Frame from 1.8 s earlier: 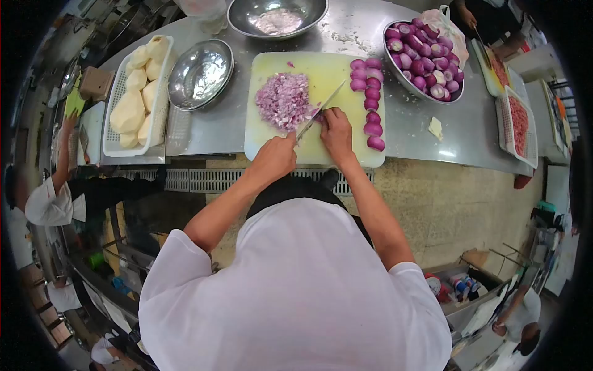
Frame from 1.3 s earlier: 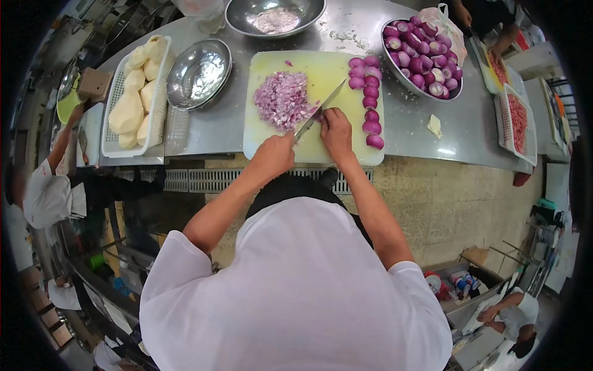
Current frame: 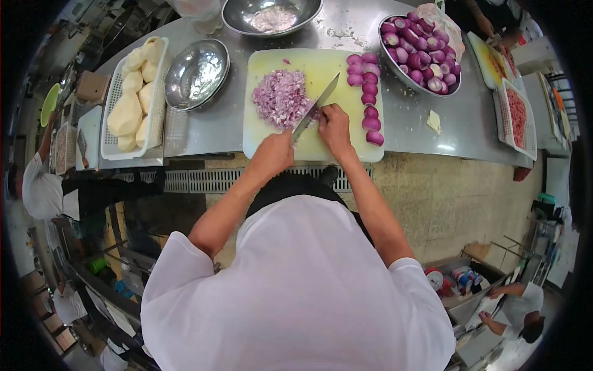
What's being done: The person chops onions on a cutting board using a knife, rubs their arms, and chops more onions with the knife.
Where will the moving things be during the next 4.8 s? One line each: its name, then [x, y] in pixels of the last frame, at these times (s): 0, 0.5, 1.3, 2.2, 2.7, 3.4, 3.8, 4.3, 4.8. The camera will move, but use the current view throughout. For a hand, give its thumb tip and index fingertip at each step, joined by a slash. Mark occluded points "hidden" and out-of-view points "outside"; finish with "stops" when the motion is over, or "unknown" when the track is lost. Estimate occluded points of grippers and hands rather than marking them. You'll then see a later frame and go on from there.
kitchen knife: [316, 106] [316, 98] [327, 88] [314, 80] [330, 118] [308, 88] [313, 84] stops
red onion half: [374, 137] [374, 137] [374, 137] [374, 137] [371, 137] [310, 113] [310, 113] [312, 113] [314, 116]
left hand: [287, 147]/[286, 140] [293, 138]/[291, 133] [309, 125]/[306, 123] [302, 116]/[298, 116] [301, 154]/[300, 147] [289, 132]/[287, 126] [294, 131]/[292, 126] [295, 128]/[293, 126] [298, 127]/[295, 124]
right hand: [324, 116]/[322, 112] [321, 118]/[318, 115] [325, 123]/[323, 119] [390, 141]/[391, 133] [378, 144]/[380, 136] [318, 114]/[314, 108] stops

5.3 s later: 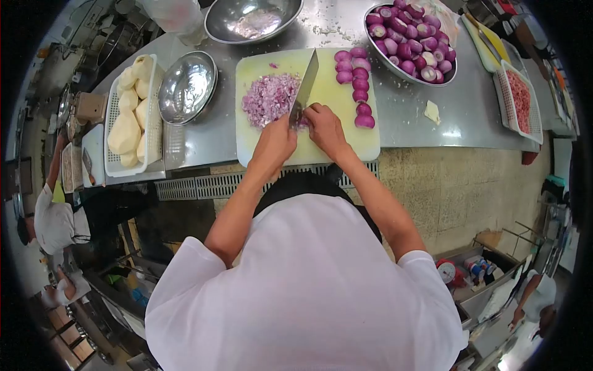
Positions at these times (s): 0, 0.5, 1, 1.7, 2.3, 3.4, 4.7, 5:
kitchen knife: [305, 87] [309, 86] [309, 85] [313, 99] [313, 105] [309, 94] [305, 90] [301, 87]
left hand: [291, 132]/[287, 128] [298, 131]/[294, 128] [298, 131]/[294, 126] [300, 135]/[296, 136] [301, 145]/[298, 142] [302, 134]/[300, 145] [302, 128]/[299, 143] [297, 125]/[297, 139]

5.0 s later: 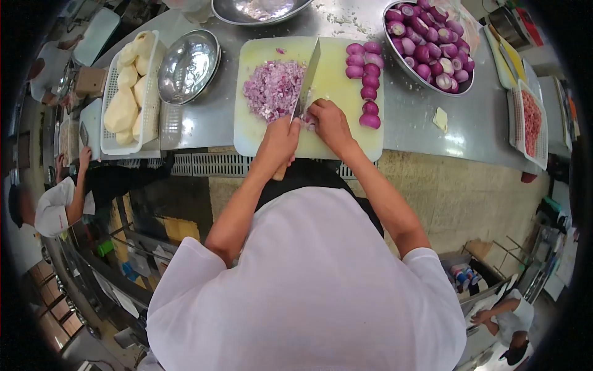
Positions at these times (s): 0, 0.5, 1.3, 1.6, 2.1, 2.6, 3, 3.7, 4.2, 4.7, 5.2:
kitchen knife: [308, 79] [311, 83] [317, 82] [310, 83] [319, 84] [322, 98] [290, 93] [296, 89] [301, 81] [310, 76] [317, 74]
red onion half: [354, 71] [354, 71] [354, 71] [354, 71] [354, 71] [354, 71] [354, 71] [312, 102] stops
left hand: [298, 119]/[297, 132] [303, 125]/[299, 139] [306, 118]/[300, 134] [297, 123]/[295, 136] [310, 122]/[307, 135] [303, 136]/[296, 151] [272, 132]/[269, 144] [280, 130]/[280, 140] [291, 121]/[288, 134] [299, 116]/[295, 128] [306, 112]/[302, 125]
right hand: [317, 117]/[313, 114] [319, 120]/[314, 117] [324, 125]/[321, 123] [320, 127]/[317, 125] [323, 126]/[320, 124] [342, 121]/[339, 118] [365, 73]/[361, 66] [314, 104]/[311, 95] [316, 104]/[312, 97] [317, 104]/[314, 99] [319, 105]/[317, 101]

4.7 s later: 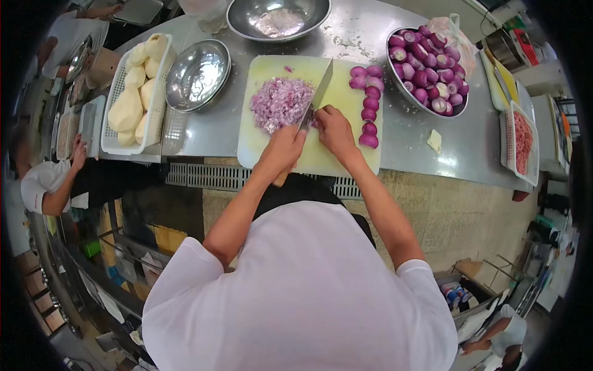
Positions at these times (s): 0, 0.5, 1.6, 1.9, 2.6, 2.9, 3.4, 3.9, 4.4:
kitchen knife: [317, 96] [324, 94] [327, 105] [328, 105] [325, 101] [328, 99] [320, 96] [324, 97] [327, 97]

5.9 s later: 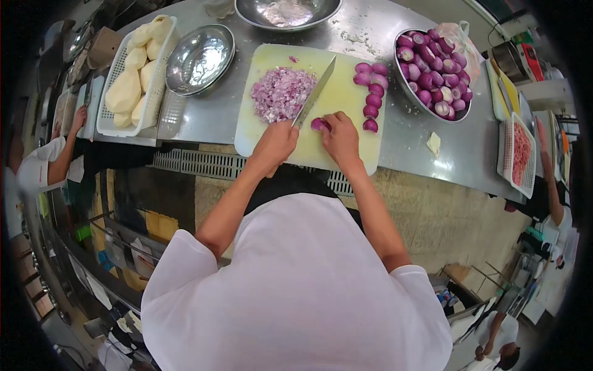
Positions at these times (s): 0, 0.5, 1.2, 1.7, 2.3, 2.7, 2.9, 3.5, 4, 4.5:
kitchen knife: [315, 92] [315, 99] [322, 92] [323, 93] [328, 113] [332, 111] [331, 115] [333, 117] [325, 109] [331, 110]
left hand: [297, 126]/[293, 134] [300, 133]/[295, 145] [305, 129]/[299, 142] [311, 131]/[303, 144] [303, 145]/[296, 150] [305, 144]/[298, 148] [304, 147]/[298, 151] [309, 147]/[301, 151] [299, 143]/[291, 147] [302, 147]/[297, 152]

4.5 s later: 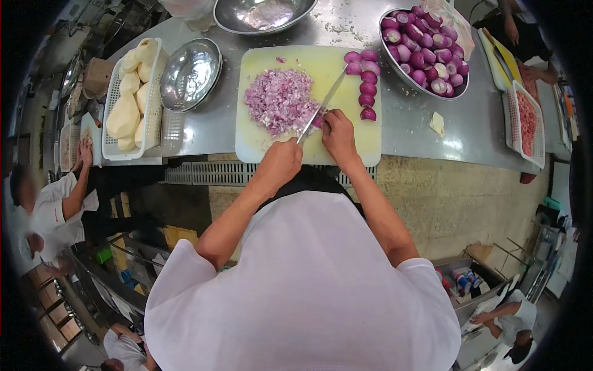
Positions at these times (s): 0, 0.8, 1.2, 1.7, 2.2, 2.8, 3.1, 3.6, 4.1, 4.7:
kitchen knife: [322, 105] [321, 101] [320, 97] [325, 96] [322, 87] [318, 92] [315, 131] [304, 131] [308, 90] [312, 90]
red onion half: [368, 114] [368, 114] [368, 114] [368, 114] [368, 114] [368, 114] [368, 114] [361, 115] [312, 117] [313, 116]
left hand: [299, 146]/[295, 151] [302, 137]/[294, 148] [308, 135]/[301, 147] [314, 135]/[309, 147] [311, 128]/[306, 143] [303, 130]/[296, 145] [283, 157]/[276, 163] [274, 160]/[267, 164] [294, 130]/[290, 139] [301, 131]/[296, 142]
right hand: [327, 122]/[325, 120] [330, 123]/[329, 120] [322, 129]/[321, 127] [326, 129]/[323, 127] [334, 130]/[331, 128] [394, 124]/[394, 118] [396, 123]/[397, 114] [366, 121]/[368, 112] [318, 119]/[317, 116] [318, 117]/[316, 114]

